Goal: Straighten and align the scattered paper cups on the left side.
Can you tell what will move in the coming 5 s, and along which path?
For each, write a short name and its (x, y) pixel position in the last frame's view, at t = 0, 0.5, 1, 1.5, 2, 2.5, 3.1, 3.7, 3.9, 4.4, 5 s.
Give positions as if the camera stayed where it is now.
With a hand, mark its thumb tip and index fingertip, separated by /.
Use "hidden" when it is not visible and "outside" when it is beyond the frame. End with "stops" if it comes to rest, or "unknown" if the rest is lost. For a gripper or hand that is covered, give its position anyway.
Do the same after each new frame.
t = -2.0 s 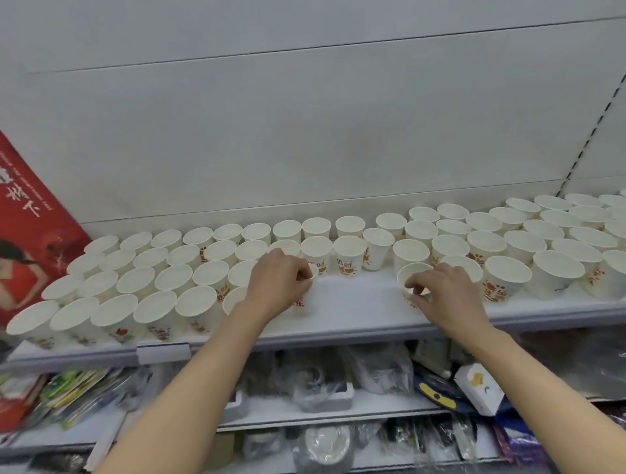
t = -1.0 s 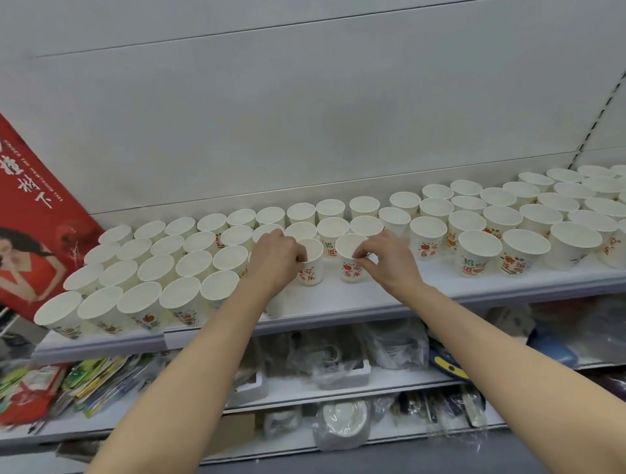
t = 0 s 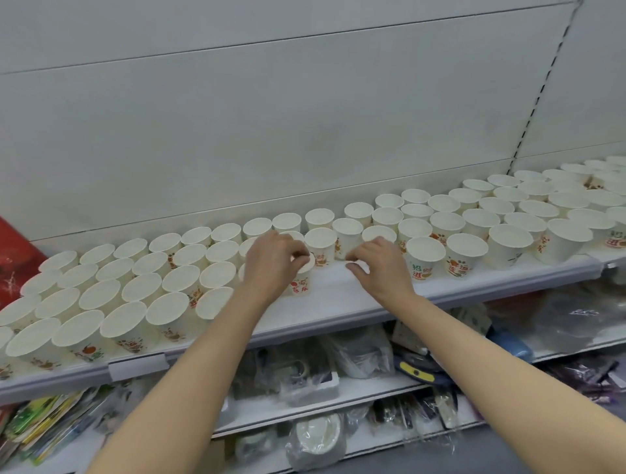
white printed paper cup: (379, 237) (388, 244) (311, 272) (268, 300) (258, 304) stops
white printed paper cup: (424, 258) (424, 258) (386, 263) (337, 267) (330, 266) (335, 271) stops
white printed paper cup: (389, 202) (389, 202) (389, 202) (389, 202) (389, 202) (389, 202) (389, 202) (389, 202) (389, 202) (385, 207) (372, 210)
white printed paper cup: (387, 218) (387, 218) (387, 218) (387, 218) (387, 218) (387, 218) (385, 227) (393, 235) stops
left hand: (307, 253)/(306, 253) (378, 245)/(378, 246) (312, 274)/(309, 275) (272, 301)/(267, 302) (258, 308)/(255, 306) (284, 274)/(274, 266) (348, 230)/(353, 229) (358, 242)/(361, 233) (354, 240)/(356, 236) (354, 243)/(355, 235) (356, 204)/(355, 199)
right hand: (350, 265)/(352, 262) (433, 267)/(438, 255) (395, 266)/(399, 262) (345, 269)/(345, 267) (344, 264)/(344, 257) (385, 240)/(385, 233) (393, 236)/(393, 225) (368, 212)/(363, 206) (360, 215)/(355, 217) (382, 201)/(382, 198) (373, 212)/(376, 213)

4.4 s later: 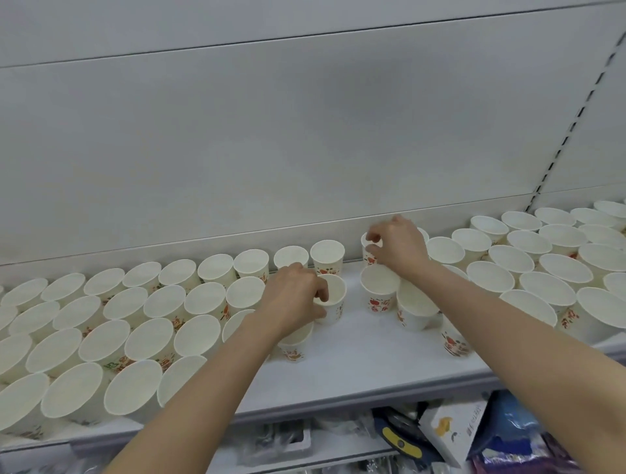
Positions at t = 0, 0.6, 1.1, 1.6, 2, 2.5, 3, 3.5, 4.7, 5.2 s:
white printed paper cup: (329, 298) (330, 301) (330, 301) (330, 301) (328, 299) (335, 291) (335, 290) (334, 287) (330, 280) (330, 280)
white printed paper cup: (373, 248) (357, 251) (367, 248) (365, 251) stops
white printed paper cup: (411, 238) (411, 238) (406, 238) (386, 242) (392, 242) stops
white printed paper cup: (416, 308) (416, 308) (416, 308) (416, 308) (416, 308) (416, 308) hidden hidden (362, 321) (362, 322)
white printed paper cup: (456, 339) (456, 339) (456, 339) (456, 339) (456, 339) (456, 339) (456, 339) (456, 339) (456, 339) (467, 331)
left hand: (326, 303)/(328, 291) (334, 248)/(335, 241) (359, 250)/(363, 250) (360, 251)/(358, 244) (340, 292)/(332, 279) (332, 295)/(336, 289) (333, 282)/(332, 285) (347, 287)/(344, 272) (365, 321)/(363, 319) (347, 332)/(343, 312)
right hand: (369, 243)/(369, 238) (358, 255)/(361, 256) (404, 238)/(412, 242) (384, 240)/(391, 246) (379, 275)/(383, 270) (380, 290)/(378, 289) (376, 290)/(374, 291) (375, 290)/(373, 287) (414, 272)/(414, 275) (453, 310)/(460, 307)

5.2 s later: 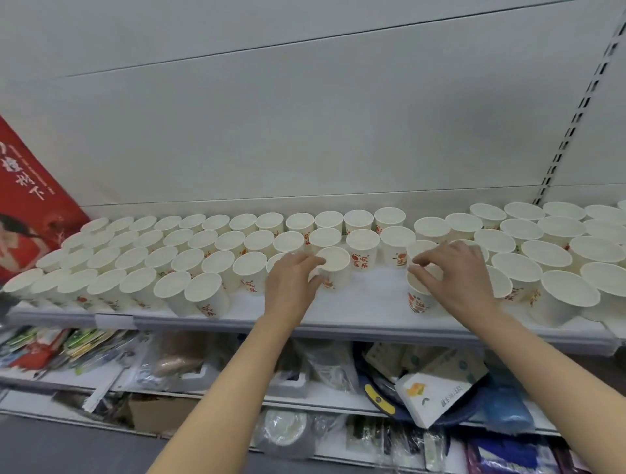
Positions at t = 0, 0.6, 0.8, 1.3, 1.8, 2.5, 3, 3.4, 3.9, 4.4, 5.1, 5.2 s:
white printed paper cup: (334, 267) (335, 267) (323, 271) (323, 272) (321, 270) (318, 264) stops
white printed paper cup: (424, 289) (392, 283) (380, 279) (355, 273) stops
white printed paper cup: (424, 251) (424, 251) (424, 251) (424, 251) (424, 251) (421, 263) (416, 273) (336, 295) (250, 296) (241, 297) stops
white printed paper cup: hidden (483, 290) (483, 290) (483, 290) (483, 290) (483, 290) (479, 287) (426, 288) (313, 306) (284, 296) (278, 299) (279, 298)
left hand: (322, 274)/(322, 258) (331, 267)/(333, 255) (318, 266)/(322, 270) (320, 268)/(322, 264) (321, 268)/(321, 264) (412, 263)/(418, 249) (414, 268)/(413, 268) (334, 289)/(331, 295) (251, 298)/(249, 296) (243, 301)/(243, 295) stops
right hand: (411, 267)/(417, 266) (394, 292)/(397, 290) (380, 282)/(381, 280) (360, 284)/(361, 274) (362, 280)/(363, 276) (481, 315)/(485, 312) (482, 301)/(486, 295) (424, 300)/(428, 297) (315, 313)/(314, 309) (286, 303)/(285, 300) stops

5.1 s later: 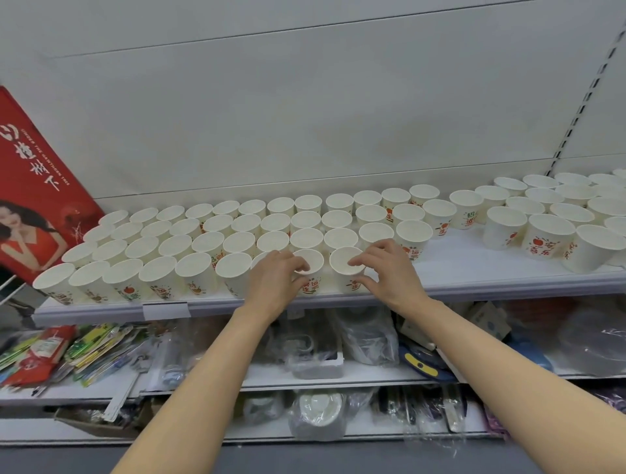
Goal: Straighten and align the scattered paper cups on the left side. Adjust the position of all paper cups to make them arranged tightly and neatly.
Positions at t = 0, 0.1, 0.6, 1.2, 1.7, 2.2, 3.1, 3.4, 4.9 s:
white printed paper cup: (466, 208) (466, 208) (466, 208) (466, 208) (466, 208) (470, 204) (460, 195) stops
white printed paper cup: (504, 227) (504, 227) (504, 227) (504, 227) (504, 227) (504, 227) (504, 227) (500, 218) (495, 212)
white printed paper cup: hidden hidden hidden hidden (542, 201) hidden hidden (527, 204) (476, 213)
left hand: (310, 272)/(307, 265) (310, 272)/(308, 265) (313, 269)/(310, 262) (374, 246)/(370, 240) (437, 229)/(423, 221) (438, 213)/(438, 216) (472, 210)/(468, 205) (506, 220)/(500, 220) (481, 203)/(481, 201)
right hand: (355, 276)/(352, 264) (355, 273)/(355, 267) (344, 269)/(345, 264) (410, 259)/(411, 258) (542, 246)/(539, 245) (497, 204)/(497, 200) (480, 193)/(476, 194) (527, 203)/(528, 205) (556, 223)/(557, 224)

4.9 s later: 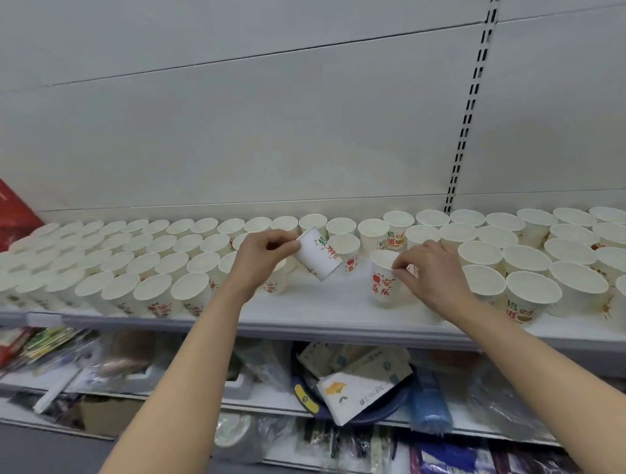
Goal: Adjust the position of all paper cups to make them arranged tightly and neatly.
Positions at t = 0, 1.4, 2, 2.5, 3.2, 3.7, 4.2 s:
white printed paper cup: (318, 253) (232, 293) (224, 297) stops
white printed paper cup: (386, 276) (300, 282) (296, 282) (300, 276) stops
white printed paper cup: (482, 285) (482, 285) (482, 285) (482, 285) (482, 285) (440, 285) (307, 281)
white printed paper cup: hidden (477, 291) (477, 291) (477, 291) (477, 291) (477, 291) (459, 291)
left hand: (297, 244)/(301, 242) (228, 299)/(230, 290) (226, 305)/(229, 290) (228, 293)/(229, 292) (341, 301)/(341, 301) (449, 294)/(441, 291) (305, 288)/(302, 292)
right hand: (395, 269)/(395, 269) (307, 287)/(307, 284) (309, 281)/(299, 270) (305, 273)/(305, 274) (377, 334)/(379, 331) (495, 318)/(494, 308) (468, 300)/(465, 300)

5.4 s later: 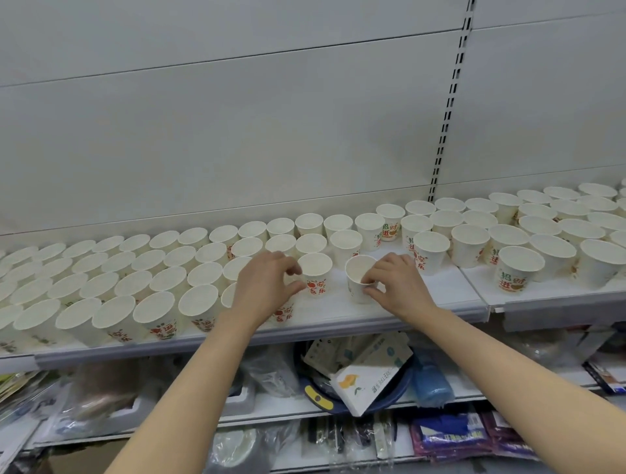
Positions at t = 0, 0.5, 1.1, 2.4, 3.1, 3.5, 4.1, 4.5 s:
white printed paper cup: (361, 278) (350, 271) (347, 271) (347, 271) (347, 271) (347, 271) (350, 270) (346, 266)
white printed paper cup: (430, 251) (430, 251) (435, 247) (318, 295) (318, 293) (313, 293) (319, 303) (319, 303)
white printed paper cup: (468, 244) (468, 244) (467, 241) (408, 278) (383, 280) (384, 281) (389, 281) (372, 288)
left hand: (307, 280)/(300, 270) (325, 272)/(317, 269) (443, 250)/(435, 239) (309, 293)/(308, 292) (330, 303)/(318, 285) (317, 298)/(312, 294) (351, 267)/(349, 267) (352, 267)/(350, 259)
right hand: (367, 290)/(366, 284) (341, 272)/(346, 268) (465, 249)/(468, 248) (408, 275)/(408, 276) (383, 277)/(384, 277) (384, 280)/(387, 279) (392, 287)/(393, 284) (374, 291)/(375, 289)

